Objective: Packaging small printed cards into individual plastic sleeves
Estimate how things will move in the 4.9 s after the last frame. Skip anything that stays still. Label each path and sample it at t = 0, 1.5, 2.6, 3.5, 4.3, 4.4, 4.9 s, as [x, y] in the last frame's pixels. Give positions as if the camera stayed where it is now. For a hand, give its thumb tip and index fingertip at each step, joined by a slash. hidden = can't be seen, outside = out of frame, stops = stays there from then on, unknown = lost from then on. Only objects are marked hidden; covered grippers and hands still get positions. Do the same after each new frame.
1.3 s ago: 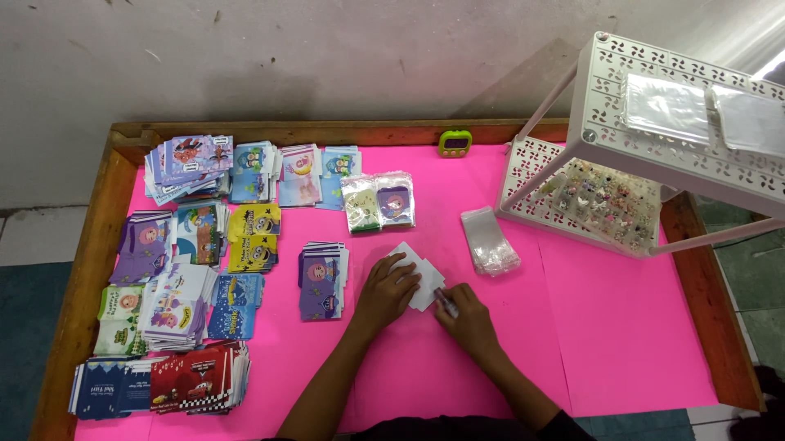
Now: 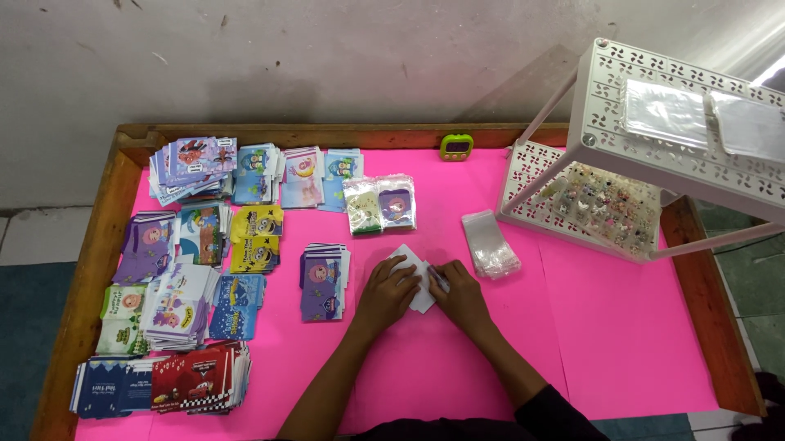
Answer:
small glue stick: [438, 278] [467, 223] stops
left hand: [417, 286]/[418, 279] [425, 316]/[424, 283] [417, 295]/[417, 290] [418, 298]/[422, 294] [418, 299]/[422, 294] [416, 300]/[421, 294] [408, 298]/[420, 295]
right hand: [430, 279]/[436, 272] [456, 227]/[467, 213] [434, 291]/[438, 288] stops

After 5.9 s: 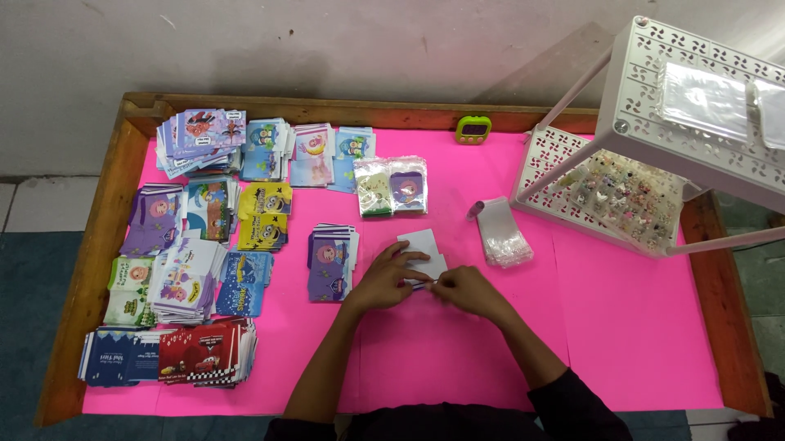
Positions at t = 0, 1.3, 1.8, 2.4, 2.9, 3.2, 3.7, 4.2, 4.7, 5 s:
purple printed card envelope: [422, 257] [421, 258] [423, 259] [423, 258] [422, 272] [428, 280] [427, 282] [425, 283] [419, 281] [418, 281]
left hand: [408, 289]/[428, 281] [406, 291]/[428, 265] [406, 293]/[427, 264] [406, 291]/[427, 262] [426, 283]/[426, 270] [429, 277]/[422, 270] [430, 272]/[432, 260] [428, 274]/[432, 265] [428, 277]/[430, 266] [424, 280]/[426, 267]
right hand: [430, 288]/[439, 297] [423, 293]/[429, 302] [447, 285]/[456, 293] [434, 287]/[445, 296] [438, 284]/[447, 268] [439, 281]/[445, 254] [440, 282]/[442, 261] [449, 277]/[443, 263] [454, 286]/[440, 266] [457, 281]/[446, 268]

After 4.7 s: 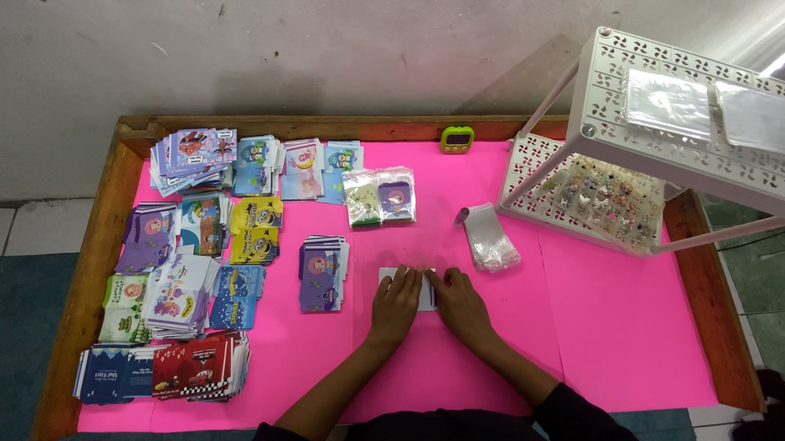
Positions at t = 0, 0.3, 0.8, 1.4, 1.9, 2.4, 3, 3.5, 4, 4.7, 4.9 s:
purple printed card envelope: [410, 288] [408, 288] [406, 288] [406, 288] [406, 288] [406, 288] [406, 288] [408, 288] [406, 289] [430, 248] [433, 245]
right hand: [444, 292]/[429, 272] [447, 287]/[436, 274] [416, 265]/[423, 276] [412, 269]/[421, 275] [427, 270]/[434, 275] [424, 267]/[430, 274] [438, 271]/[448, 276] [431, 278]/[429, 267] [429, 285]/[432, 276] [420, 270]/[427, 274] [427, 270]/[428, 278]

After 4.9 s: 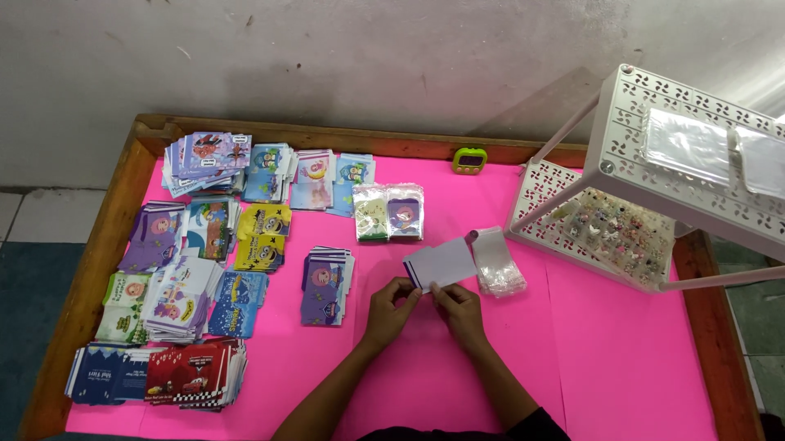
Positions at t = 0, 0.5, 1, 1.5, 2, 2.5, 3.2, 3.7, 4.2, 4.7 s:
purple printed card envelope: [440, 265] [434, 265] [435, 262] [432, 271] [436, 275] [435, 273] [436, 272] [433, 271] [431, 270] [435, 280]
right hand: [432, 289]/[433, 297] [456, 277]/[440, 285] [457, 285]/[455, 263] [439, 286]/[451, 269] [430, 294]/[440, 274] [430, 291]/[436, 278] [431, 291]/[436, 278] [436, 288]/[440, 279] [434, 288]/[440, 277] [438, 286]/[444, 289]

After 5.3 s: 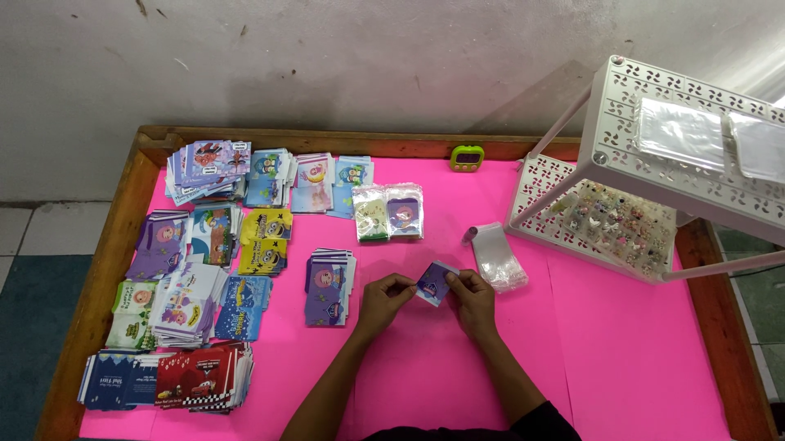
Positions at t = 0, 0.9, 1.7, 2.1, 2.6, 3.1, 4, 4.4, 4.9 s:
purple printed card envelope: [435, 283] [431, 295] [407, 303] [425, 293] [421, 315] [411, 303] [431, 294] [438, 287] [433, 282]
left hand: [414, 290]/[415, 285] [424, 289]/[415, 271] [403, 278]/[405, 277] [437, 303]/[432, 300] [420, 288]/[417, 290] [398, 276]/[398, 278] [419, 291]/[418, 293] [421, 290]/[422, 292] [416, 286]/[419, 286]
right hand: [444, 276]/[448, 280] [438, 283]/[434, 278] [423, 299]/[419, 306] [443, 288]/[431, 302] [426, 297]/[421, 296] [443, 298]/[440, 295] [433, 295]/[437, 288] [427, 299]/[439, 275] [447, 295]/[459, 274]

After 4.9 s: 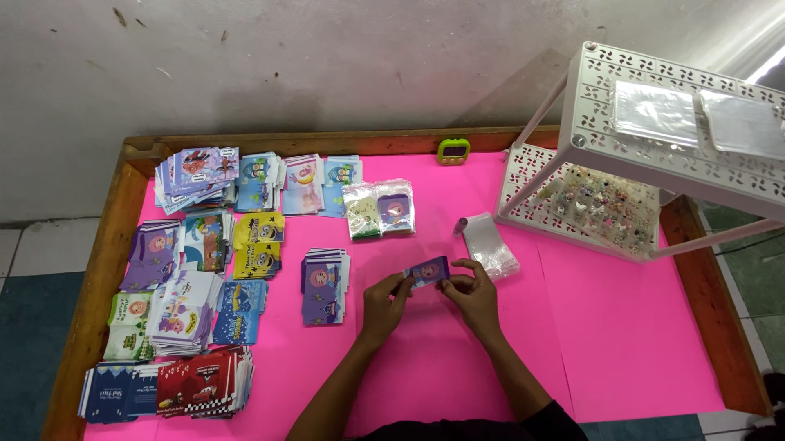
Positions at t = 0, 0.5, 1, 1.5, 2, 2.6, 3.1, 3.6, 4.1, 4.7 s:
purple printed card envelope: [427, 273] [429, 287] [427, 287] [429, 289] [430, 290] [426, 287] [426, 286] [418, 279] [422, 274] [424, 275]
clear plastic sleeve: hidden [484, 247] [482, 248] [413, 275] [393, 267] [396, 263] [407, 270] [417, 277] [424, 274] [428, 277]
left hand: [410, 278]/[414, 278] [415, 290]/[414, 278] [411, 284]/[409, 275] [407, 277]/[398, 258] [390, 269]/[386, 255] [400, 272]/[394, 257] [412, 281]/[405, 260] [413, 282]/[406, 260] [407, 275]/[404, 273] [413, 278]/[409, 273]
right hand: [441, 285]/[452, 264] [496, 254]/[498, 250] [505, 252]/[507, 254] [447, 279]/[444, 266] [439, 284]/[443, 277] [434, 284]/[438, 277] [436, 286]/[439, 277] [436, 288]/[438, 282] [437, 285]/[440, 276] [436, 293]/[439, 279]

